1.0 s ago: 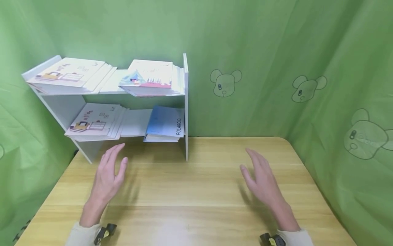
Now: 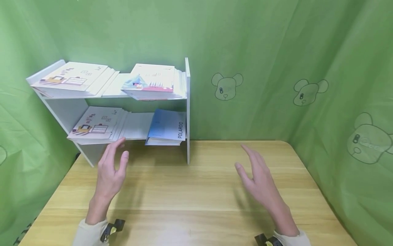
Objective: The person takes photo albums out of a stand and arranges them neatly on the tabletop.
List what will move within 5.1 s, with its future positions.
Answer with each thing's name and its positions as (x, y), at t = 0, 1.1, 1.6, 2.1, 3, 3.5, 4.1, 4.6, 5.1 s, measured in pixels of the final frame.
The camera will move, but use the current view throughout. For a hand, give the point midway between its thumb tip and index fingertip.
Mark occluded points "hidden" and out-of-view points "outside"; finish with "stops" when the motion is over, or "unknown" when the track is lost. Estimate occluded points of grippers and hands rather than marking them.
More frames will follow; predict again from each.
left hand: (136, 144) (137, 134) (136, 130) (136, 124) (134, 116) (136, 111) (134, 102) (135, 96) (136, 91)
right hand: (248, 153) (232, 140) (226, 133) (221, 127) (211, 118) (207, 112) (200, 105) (196, 98) (193, 93)

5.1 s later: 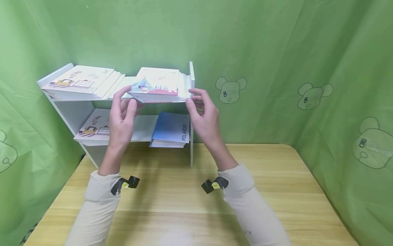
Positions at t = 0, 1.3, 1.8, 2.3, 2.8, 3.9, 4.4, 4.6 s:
white photo album with blue tent illustration: (160, 83) (158, 88) (157, 89) (159, 90) (159, 94) (160, 108) (160, 116) (160, 119)
left hand: (142, 94) (140, 99) (140, 106) (143, 113) (145, 116) (147, 126) (148, 134) (148, 136)
right hand: (198, 96) (196, 105) (195, 111) (191, 113) (189, 114) (190, 122) (190, 129) (189, 132)

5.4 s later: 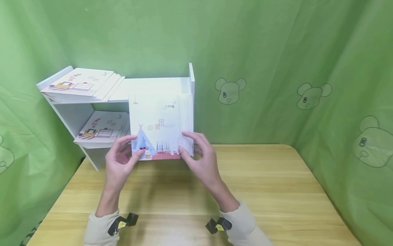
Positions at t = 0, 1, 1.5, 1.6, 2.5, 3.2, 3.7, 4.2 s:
white photo album with blue tent illustration: (161, 127) (170, 131) (177, 133) (179, 134) (189, 137) (199, 137) (208, 136) (215, 134)
left hand: (149, 145) (157, 148) (164, 150) (166, 150) (177, 152) (188, 152) (197, 151) (204, 149)
right hand: (191, 141) (198, 145) (204, 147) (206, 148) (216, 151) (226, 151) (235, 150) (242, 148)

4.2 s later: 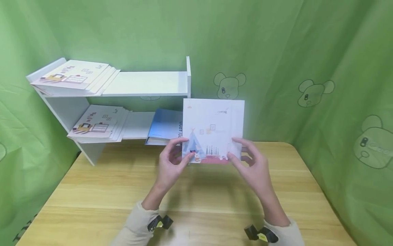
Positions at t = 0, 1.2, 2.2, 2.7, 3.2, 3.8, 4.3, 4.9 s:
white photo album with blue tent illustration: (212, 131) (228, 130) (237, 131) (241, 132) (249, 133) (253, 134) (258, 135) (260, 138)
left hand: (200, 147) (217, 144) (227, 143) (232, 145) (239, 145) (244, 146) (249, 147) (250, 151)
right hand: (240, 146) (255, 144) (263, 144) (267, 145) (275, 145) (278, 146) (283, 146) (285, 148)

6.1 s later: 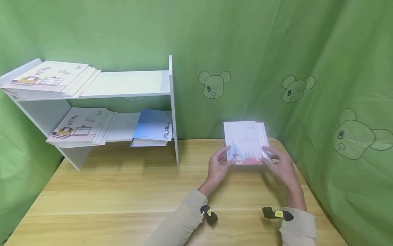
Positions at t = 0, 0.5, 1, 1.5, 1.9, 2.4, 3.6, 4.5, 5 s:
white photo album with blue tent illustration: (247, 143) (245, 147) (245, 150) (245, 152) (245, 153) stops
right hand: (271, 151) (269, 154) (269, 156) (269, 158) (269, 159) (268, 161) (269, 159) (272, 150) (273, 148)

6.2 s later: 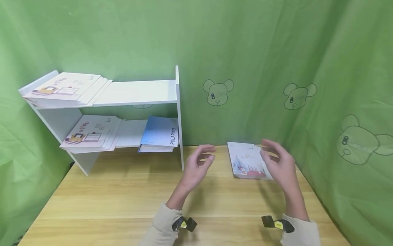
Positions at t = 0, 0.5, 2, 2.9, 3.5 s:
left hand: (223, 152) (217, 148) (191, 142) (172, 141) (156, 140)
right hand: (270, 146) (268, 145) (246, 142) (227, 138) (215, 138)

